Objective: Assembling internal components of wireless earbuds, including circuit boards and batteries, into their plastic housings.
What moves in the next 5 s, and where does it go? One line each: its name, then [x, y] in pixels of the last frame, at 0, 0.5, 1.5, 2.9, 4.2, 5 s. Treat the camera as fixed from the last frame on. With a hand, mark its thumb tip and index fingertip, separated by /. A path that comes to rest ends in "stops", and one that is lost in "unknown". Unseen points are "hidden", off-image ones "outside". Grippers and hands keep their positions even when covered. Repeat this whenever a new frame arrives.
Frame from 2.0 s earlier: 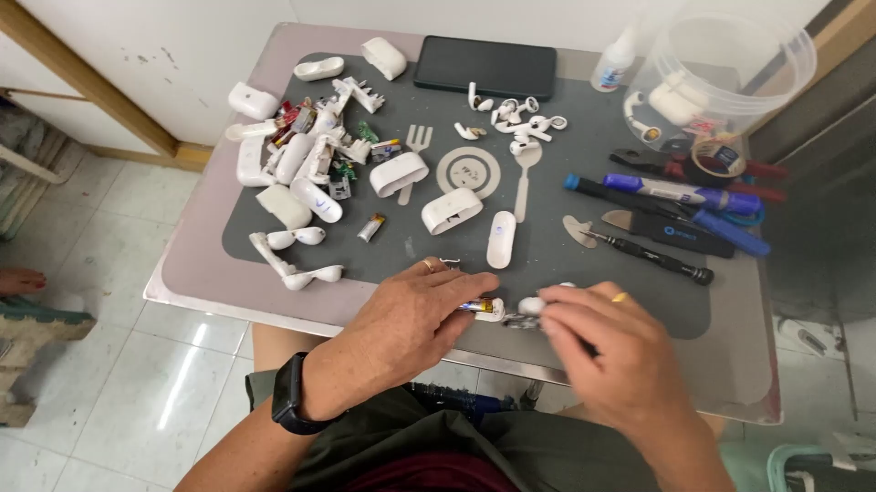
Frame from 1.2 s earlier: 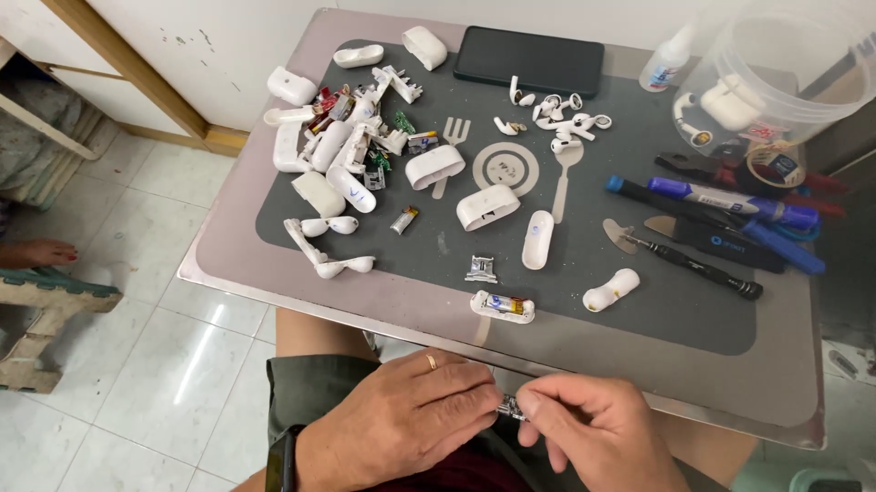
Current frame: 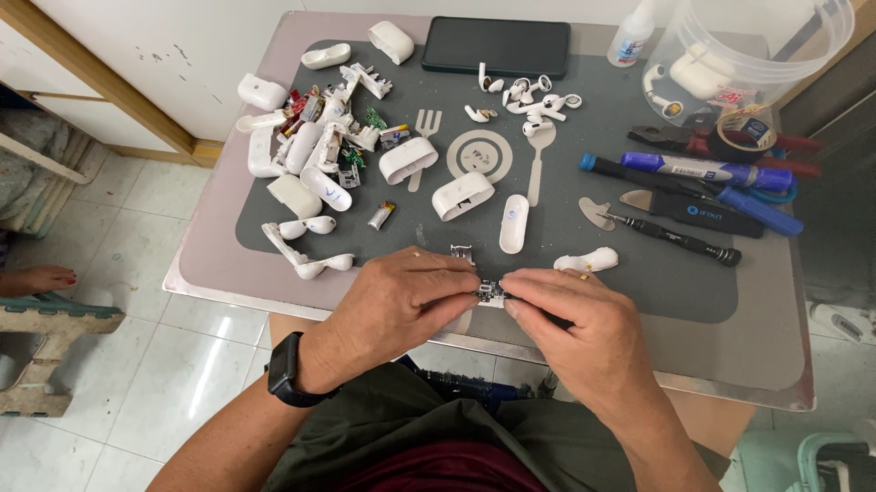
right hand: [510, 303]/[503, 284] [505, 302]/[504, 280] [552, 291]/[521, 270] [504, 289]/[495, 279] [495, 308]/[503, 279] [498, 311]/[502, 288]

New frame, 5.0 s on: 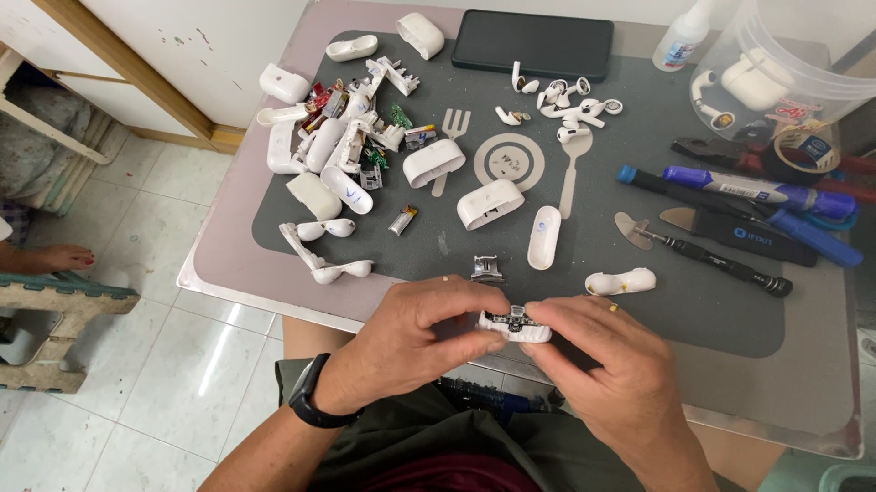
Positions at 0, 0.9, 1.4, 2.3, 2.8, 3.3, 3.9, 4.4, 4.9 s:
small circuit board assembly: [513, 318] [517, 330] [506, 313] [484, 294] [493, 289] [493, 304] [505, 318] [506, 316] [511, 314]
white inner housing with battery: [516, 331] [517, 312] [510, 320] [488, 306] [497, 306] [496, 313] [508, 326] stops
left hand: [502, 344]/[509, 311] [500, 334]/[507, 322] [504, 330]/[513, 297] [477, 311]/[488, 280] [489, 309]/[496, 279] [489, 321]/[499, 289] [503, 339]/[511, 302] [496, 332]/[509, 295] [495, 324]/[507, 291]
right hand: [525, 334]/[531, 312] [539, 329]/[535, 323] [526, 322]/[532, 292] [510, 310]/[509, 307] [516, 315]/[509, 304] [513, 312]/[510, 313] [522, 336]/[530, 290] [528, 326]/[527, 300] [530, 324]/[525, 296]

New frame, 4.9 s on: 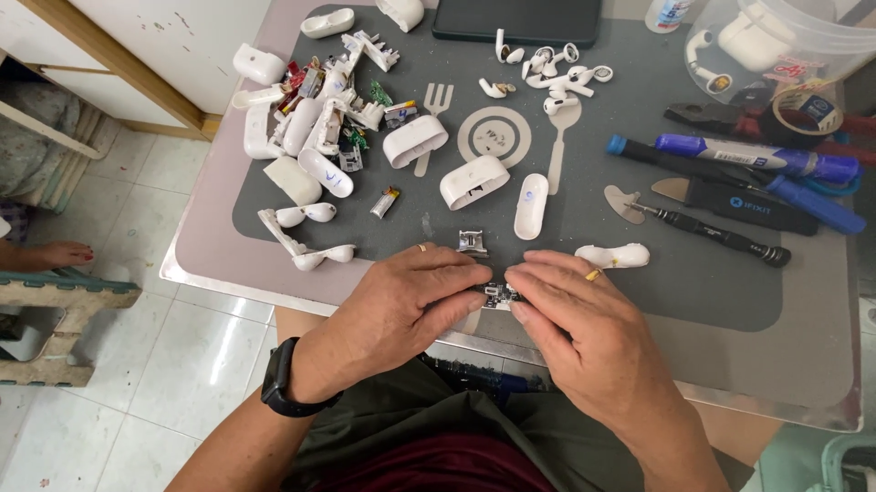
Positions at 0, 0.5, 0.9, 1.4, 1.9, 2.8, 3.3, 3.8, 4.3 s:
left hand: [478, 304]/[491, 270] [479, 307]/[490, 270] [479, 308]/[490, 271] [483, 308]/[490, 273] [485, 310]/[492, 276] [475, 318]/[487, 270] [460, 313]/[475, 285] [473, 304]/[469, 298] [479, 307]/[481, 293]
right hand: [515, 303]/[510, 275] [514, 306]/[510, 274] [513, 309]/[518, 278] [510, 307]/[518, 281] [511, 306]/[519, 282] [516, 303]/[512, 290] [514, 306]/[506, 295] [506, 313]/[497, 300] [506, 293]/[506, 276]

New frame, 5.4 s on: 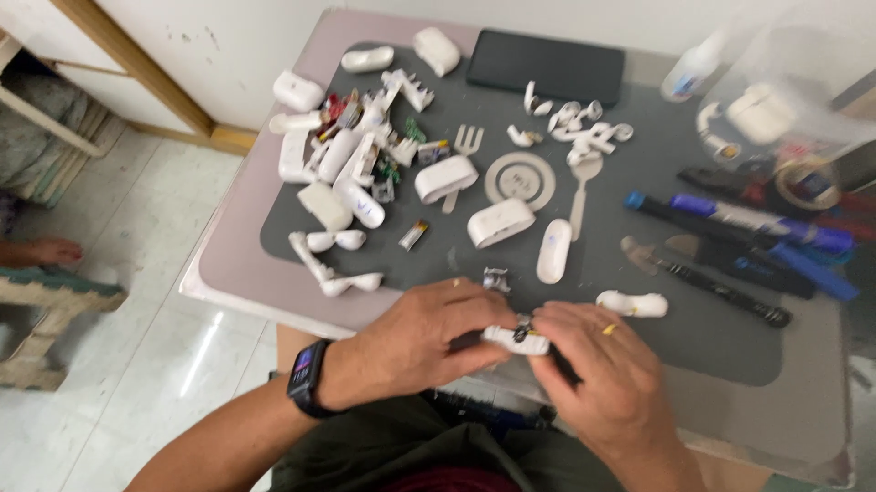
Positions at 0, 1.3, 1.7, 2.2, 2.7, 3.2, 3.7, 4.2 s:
small circuit board assembly: [520, 329] [522, 319] [526, 318] [530, 316] [540, 313] [541, 306] stops
white inner housing with battery: [516, 342] [525, 330] [529, 328] [537, 326] [546, 319] [545, 312] stops
black precision screwdriver: [719, 291] [719, 298] [776, 316] [825, 324] [655, 161] [586, 186] [578, 182] [646, 198]
left hand: [508, 356]/[517, 323] [502, 347]/[509, 325] [514, 351]/[513, 328] [537, 325]/[528, 301] [542, 322]/[537, 306] [539, 310]/[535, 300] [542, 307]/[535, 303] [534, 320]/[534, 297]
right hand: [535, 338]/[536, 326] [743, 316]/[754, 293] [793, 338]/[797, 327] [786, 323]/[826, 257] [631, 158]/[665, 125] [569, 183]/[588, 143] [566, 179]/[587, 136] [631, 180]/[666, 133]

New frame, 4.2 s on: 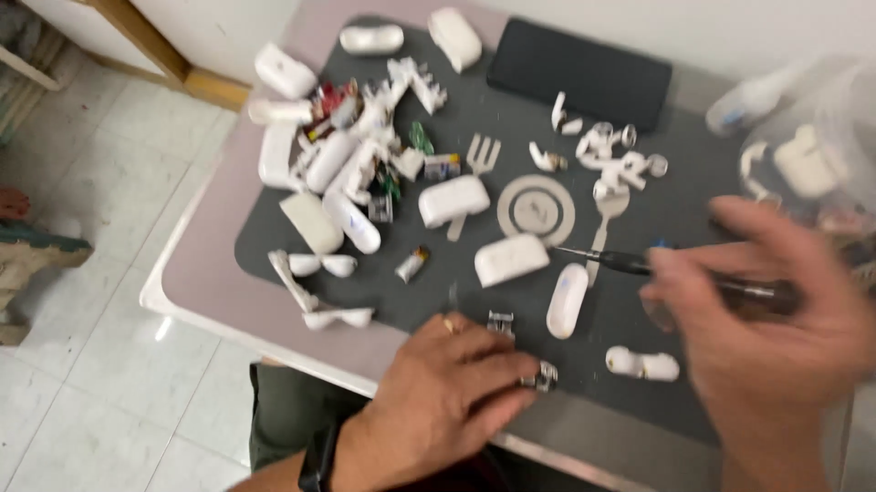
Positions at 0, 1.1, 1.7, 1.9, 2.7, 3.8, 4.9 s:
small circuit board assembly: [538, 376] [535, 388] [538, 389] [526, 382] [551, 393] [541, 392] [548, 396]
white inner housing with battery: [545, 380] [547, 393] [549, 395] [551, 388] [558, 398] stops
black precision screwdriver: [677, 273] [661, 409] [659, 409] [660, 409] [668, 419] [662, 420] [658, 436]
left hand: [534, 397]/[536, 366] [535, 404]/[541, 373] [534, 405]/[546, 371] [534, 403]/[558, 391] [541, 404]/[560, 388] [536, 403]/[546, 378] [544, 414]/[556, 380]
right hand: [662, 247]/[715, 203] [673, 367]/[700, 350] [667, 367]/[696, 347] [666, 369]/[697, 347] [675, 381]/[712, 359] [663, 384]/[707, 359] [641, 397]/[699, 383]

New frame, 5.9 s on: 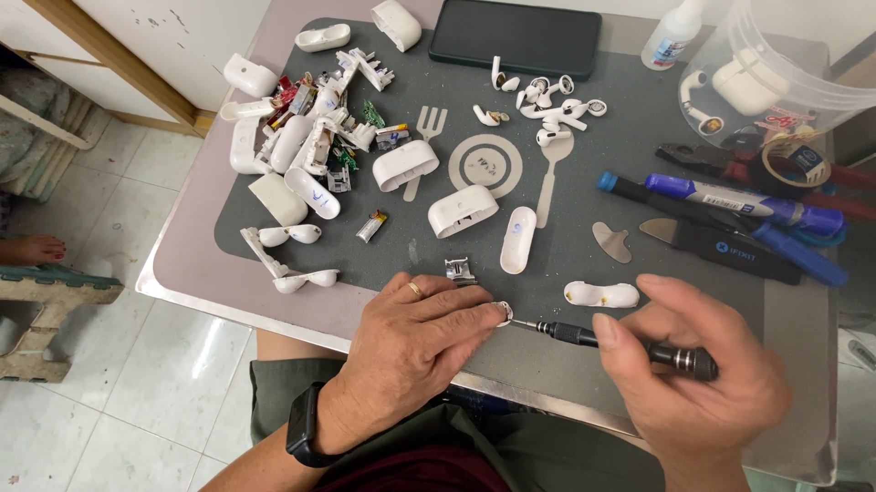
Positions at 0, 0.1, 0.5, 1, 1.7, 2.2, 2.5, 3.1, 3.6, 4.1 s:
small circuit board assembly: [500, 314] [499, 316] [497, 316] [493, 317] [482, 317] [477, 321] [475, 320] [459, 327] [460, 324] [470, 324]
white inner housing with battery: [505, 317] [504, 319] [503, 320] [499, 320] [492, 321] [491, 326] [493, 325] [487, 326] stops
black precision screwdriver: [615, 342] [614, 342] [611, 342] [606, 344] [556, 328] [521, 322] [527, 319] [509, 328] [515, 331] [502, 330]
right hand: [603, 308]/[649, 279] [603, 309]/[650, 279] [597, 308]/[643, 279] [600, 308]/[634, 284] [533, 301]/[512, 268] [521, 324]/[459, 274] [512, 337]/[466, 260] [479, 333]/[437, 270] [469, 318]/[450, 282] [489, 313]/[434, 282]

